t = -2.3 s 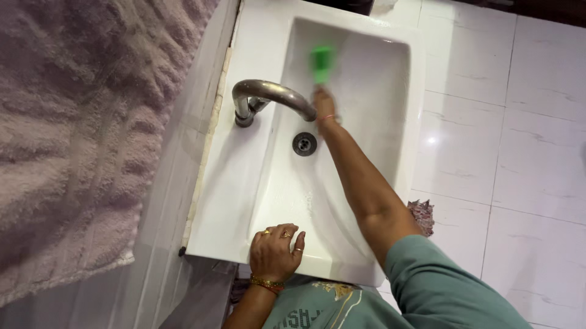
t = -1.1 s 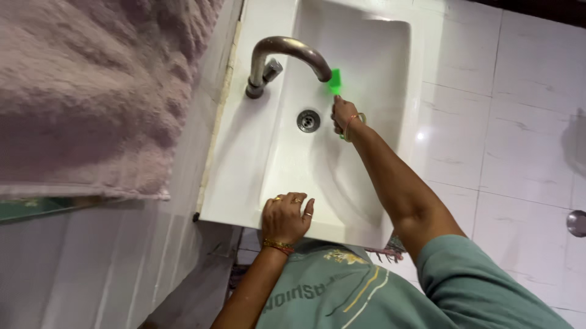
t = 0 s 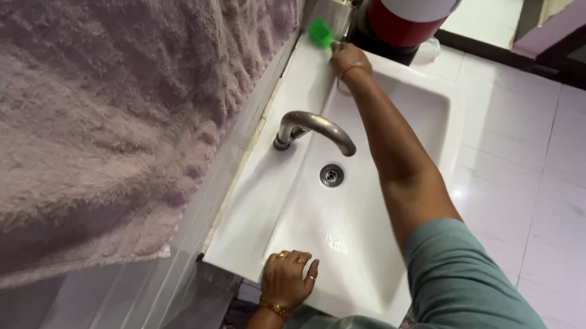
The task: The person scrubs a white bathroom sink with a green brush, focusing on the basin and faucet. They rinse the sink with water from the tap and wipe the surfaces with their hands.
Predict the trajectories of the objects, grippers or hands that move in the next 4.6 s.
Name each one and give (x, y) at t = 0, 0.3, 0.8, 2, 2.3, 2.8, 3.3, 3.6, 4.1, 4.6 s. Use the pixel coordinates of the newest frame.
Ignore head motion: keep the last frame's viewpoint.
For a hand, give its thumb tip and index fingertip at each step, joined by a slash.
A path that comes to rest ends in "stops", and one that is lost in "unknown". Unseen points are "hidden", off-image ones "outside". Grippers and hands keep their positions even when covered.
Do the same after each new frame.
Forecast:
green scrub brush: (327, 41) (339, 51) (332, 89) (238, 161) (239, 273) (347, 311) (418, 275) (402, 271) (349, 231) (369, 168)
left hand: (316, 261)/(308, 261) (316, 259)/(307, 258) (316, 259)/(308, 256) (197, 296)/(194, 287) (202, 294)/(197, 279) (308, 299)/(308, 290) (361, 317)/(355, 302) (349, 307)/(341, 299) (330, 277)/(326, 280) (329, 284)/(322, 283)
right hand: (326, 48)/(328, 58) (345, 57)/(342, 60) (339, 99)/(340, 114) (251, 173)/(259, 177) (257, 278)/(263, 270) (369, 323)/(375, 323) (423, 297)/(418, 295) (407, 285)/(415, 290) (366, 225)/(377, 221) (388, 180)/(395, 177)

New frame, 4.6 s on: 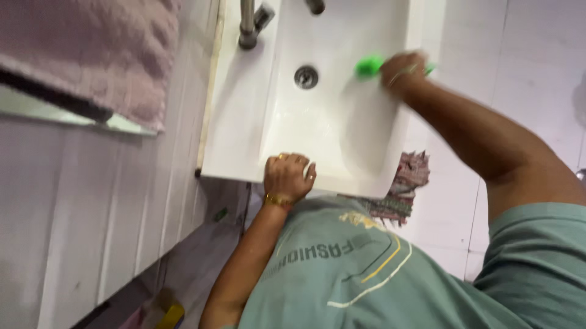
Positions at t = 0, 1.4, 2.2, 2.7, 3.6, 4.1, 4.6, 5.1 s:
green scrub brush: (379, 67) (444, 2) outside outside (308, 67) (332, 34) (341, 4) (318, 21)
left hand: (313, 167)/(307, 168) (307, 159)/(300, 158) (311, 162)/(306, 158) (309, 159)/(303, 156) (316, 159)/(309, 159) stops
right hand: (397, 83)/(404, 79) (451, 10)/(451, 29) outside outside (320, 68)/(327, 84) (338, 53)/(335, 69) (348, 13)/(342, 40) (322, 52)/(316, 66)

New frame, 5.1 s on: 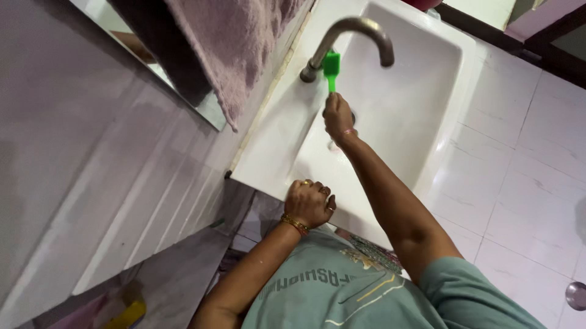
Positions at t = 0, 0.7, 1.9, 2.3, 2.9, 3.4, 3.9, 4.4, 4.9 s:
green scrub brush: (331, 79) (313, 94) (243, 188) (350, 217) (389, 218) (393, 202) (420, 161) (447, 93) (449, 112)
left hand: (333, 196)/(324, 198) (335, 199)/(328, 199) (278, 202)/(278, 194) (273, 200)/(270, 192) (301, 204)/(297, 207) (305, 204)/(301, 207) (348, 179)/(336, 171) (390, 177)/(373, 150) (419, 169)/(408, 140)
right hand: (335, 102)/(329, 114) (317, 112)/(325, 110) (276, 172)/(274, 170) (352, 221)/(356, 221) (404, 222)/(401, 226) (404, 201)/(406, 207) (434, 158)/(436, 173) (449, 105)/(446, 122) (461, 122)/(463, 127)

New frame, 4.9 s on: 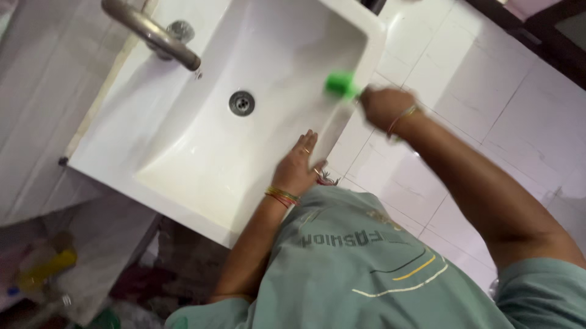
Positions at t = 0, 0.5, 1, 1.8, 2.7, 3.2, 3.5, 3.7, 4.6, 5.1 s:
green scrub brush: (353, 91) (314, 145) (264, 203) (345, 95) (340, 84) (310, 55) (290, 17) (265, 40) (251, 32) outside
left hand: (324, 158)/(310, 127) (318, 164)/(308, 143) (245, 208)/(236, 196) (279, 208)/(264, 190) (250, 216)/(232, 201) (247, 215)/(229, 200) (246, 214)/(229, 199) (247, 215)/(230, 201) (236, 204)/(218, 191) (241, 198)/(223, 184)
right hand: (363, 102)/(371, 106) (334, 141)/(324, 129) (280, 191)/(282, 183) (366, 92)/(366, 88) (347, 88)/(358, 87) (329, 67)/(331, 69) (291, 40)/(298, 39) (283, 48)/(287, 49) (268, 32)/(276, 37) outside

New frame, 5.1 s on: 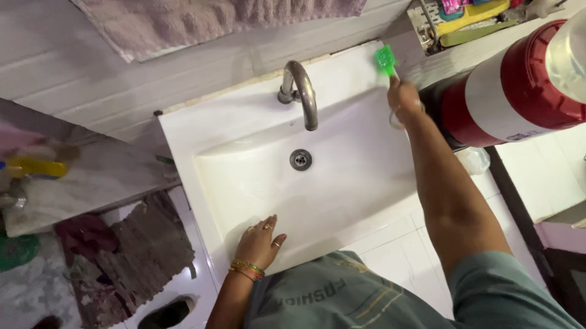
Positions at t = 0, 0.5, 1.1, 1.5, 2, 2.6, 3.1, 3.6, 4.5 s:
green scrub brush: (390, 71) (378, 70) (341, 78) (320, 64) (299, 120) (290, 81) (290, 99) (308, 81) (317, 133)
left hand: (286, 235)/(275, 216) (294, 225)/(283, 207) (295, 229)/(285, 209) (293, 231)/(283, 212) (298, 171)/(298, 157) (292, 103)/(296, 103) (292, 106)/(299, 112) (291, 99)/(289, 101) (320, 154)/(325, 149)
right hand: (389, 80)/(386, 94) (380, 108)/(385, 100) (353, 87)/(354, 108) (331, 88)/(332, 111) (314, 149)/(315, 140) (322, 191)/(317, 172) (331, 199)/(325, 184) (343, 202)/(339, 191) (330, 178)/(330, 154)

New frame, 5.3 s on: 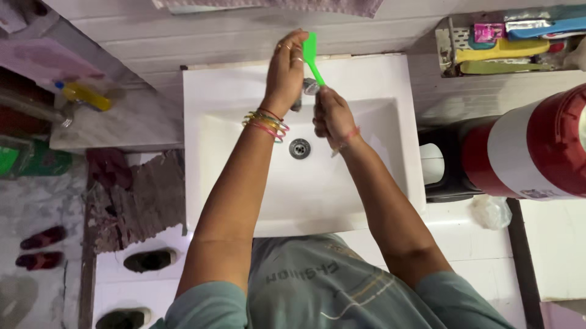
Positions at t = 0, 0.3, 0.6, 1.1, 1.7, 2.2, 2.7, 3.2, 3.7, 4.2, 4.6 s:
green scrub brush: (312, 64) (311, 80) (312, 86) (305, 71) (316, 89) (326, 106) (301, 89) (291, 98) (321, 92) (319, 90) (290, 110)
left hand: (296, 44)/(303, 31) (292, 49)/(297, 34) (288, 45)/(293, 30) (284, 42)/(291, 35) (298, 44)/(305, 38) (294, 32)/(305, 40) (270, 13)/(303, 48) (271, 12)/(304, 46) (303, 46)/(306, 37) (299, 44)/(304, 34) (299, 41)/(303, 33)
right hand: (325, 95)/(323, 110) (319, 90)/(318, 107) (316, 87)/(320, 99) (319, 87)/(324, 99) (300, 99)/(309, 100) (326, 123)/(326, 135) (303, 126)/(310, 135) (302, 129)/(307, 138) (330, 106)/(332, 119) (324, 104)/(329, 115) (298, 121)/(303, 122)

